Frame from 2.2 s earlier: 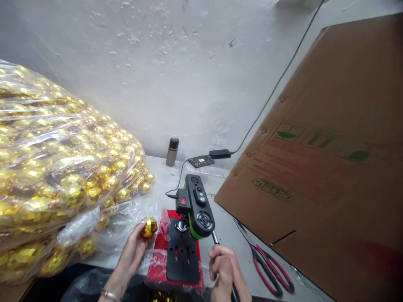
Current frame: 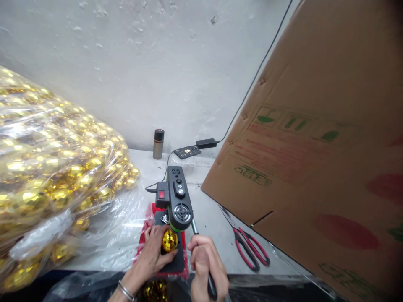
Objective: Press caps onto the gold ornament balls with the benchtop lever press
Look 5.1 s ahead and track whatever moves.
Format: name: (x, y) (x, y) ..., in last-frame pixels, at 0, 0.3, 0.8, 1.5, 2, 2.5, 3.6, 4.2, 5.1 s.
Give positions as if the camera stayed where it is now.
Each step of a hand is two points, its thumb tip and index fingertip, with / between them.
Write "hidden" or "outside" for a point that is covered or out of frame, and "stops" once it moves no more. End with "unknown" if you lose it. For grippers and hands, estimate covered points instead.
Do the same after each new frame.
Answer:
black-handled press lever: (205, 267) (200, 268) (200, 266) (200, 268) (200, 269) (189, 267) (207, 257) stops
clear plastic bag of gold balls: (54, 175) (54, 175) (54, 175) (54, 175) (54, 175) (54, 175) outside outside (54, 179)
left hand: (171, 250)/(171, 233) (171, 250)/(172, 232) (171, 251)/(173, 232) (170, 250)/(172, 233) (170, 250)/(172, 231) (172, 249)/(172, 230) (76, 254)/(52, 254) (78, 242)/(21, 254) (143, 212)/(156, 206)
right hand: (202, 248)/(186, 265) (199, 255)/(184, 273) (198, 255)/(185, 272) (199, 257)/(186, 270) (199, 256)/(186, 269) (191, 263)/(180, 267) (98, 208)/(92, 207) (107, 209)/(98, 209) unknown

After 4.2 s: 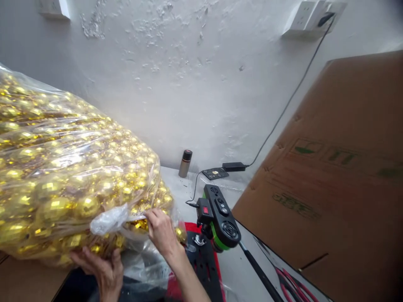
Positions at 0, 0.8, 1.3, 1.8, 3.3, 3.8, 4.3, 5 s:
gold faceted ornament ball: hidden (180, 234) (175, 246) outside (198, 263) (201, 263) (204, 266) (203, 267)
black-handled press lever: (262, 276) (262, 276) (262, 276) (262, 276) (262, 276) (262, 276) (262, 276) (255, 294)
clear plastic bag of gold balls: (73, 172) (119, 184) stops
left hand: (123, 245)/(85, 244) (174, 229)/(186, 225) (180, 249)/(176, 235) (177, 301)/(181, 283) (199, 271)/(196, 251) (201, 270)/(198, 255) (204, 274)/(203, 255) (204, 281)/(203, 259)

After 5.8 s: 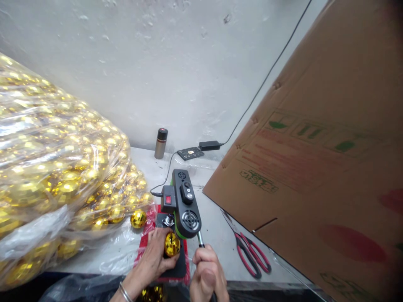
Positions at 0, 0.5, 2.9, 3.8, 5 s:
gold faceted ornament ball: (172, 245) (172, 244) (171, 254) hidden hidden
gold faceted ornament ball: (139, 219) (139, 219) (144, 237) (167, 241) (171, 243)
black-handled press lever: (208, 276) (208, 277) (219, 266) (219, 266) (209, 278)
left hand: (171, 255)/(172, 238) (171, 253)/(172, 236) (143, 233)/(146, 227) (170, 247)/(166, 230) (174, 251)/(172, 236)
right hand: (210, 269)/(193, 280) (210, 269)/(193, 278) (190, 253)/(190, 240) (192, 276)/(187, 265) (212, 276)/(195, 283)

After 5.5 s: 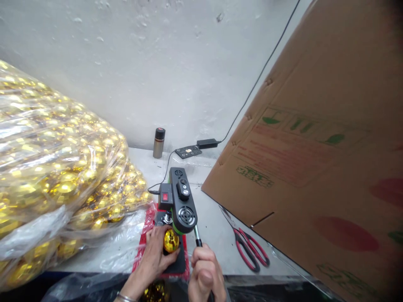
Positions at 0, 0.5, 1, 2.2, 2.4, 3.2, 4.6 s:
gold faceted ornament ball: (171, 241) (171, 240) (169, 252) hidden hidden hidden hidden
gold faceted ornament ball: hidden hidden hidden (149, 235) (162, 236) (170, 242) (170, 241)
black-handled press lever: (205, 272) (199, 270) (216, 261) (213, 264) (212, 266) (209, 270) (205, 271)
left hand: (173, 248)/(172, 233) (174, 246)/(171, 232) (168, 272)/(163, 238) (151, 231)/(149, 226) (166, 238)/(159, 226) (172, 250)/(167, 231) (173, 248)/(168, 231)
right hand: (206, 271)/(188, 275) (200, 271)/(187, 274) (210, 246)/(200, 265) (207, 249)/(199, 270) (209, 250)/(199, 270) (209, 259)/(195, 274) (208, 267)/(189, 276)

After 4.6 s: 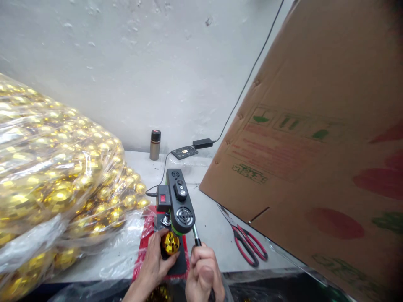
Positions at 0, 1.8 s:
black-handled press lever: (205, 270) (212, 264)
left hand: (174, 250)/(168, 233) (141, 215)/(141, 212)
right hand: (208, 266)/(190, 277) (208, 249)/(199, 271)

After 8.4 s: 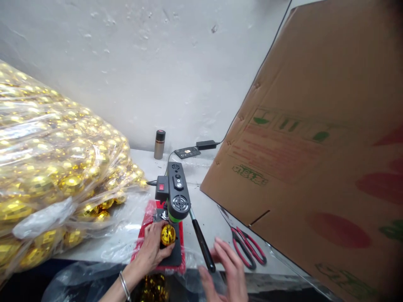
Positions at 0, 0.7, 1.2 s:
black-handled press lever: (203, 245) (197, 252) (196, 250)
right hand: (201, 261)/(207, 242) (196, 243)/(184, 258) (198, 243)/(184, 257)

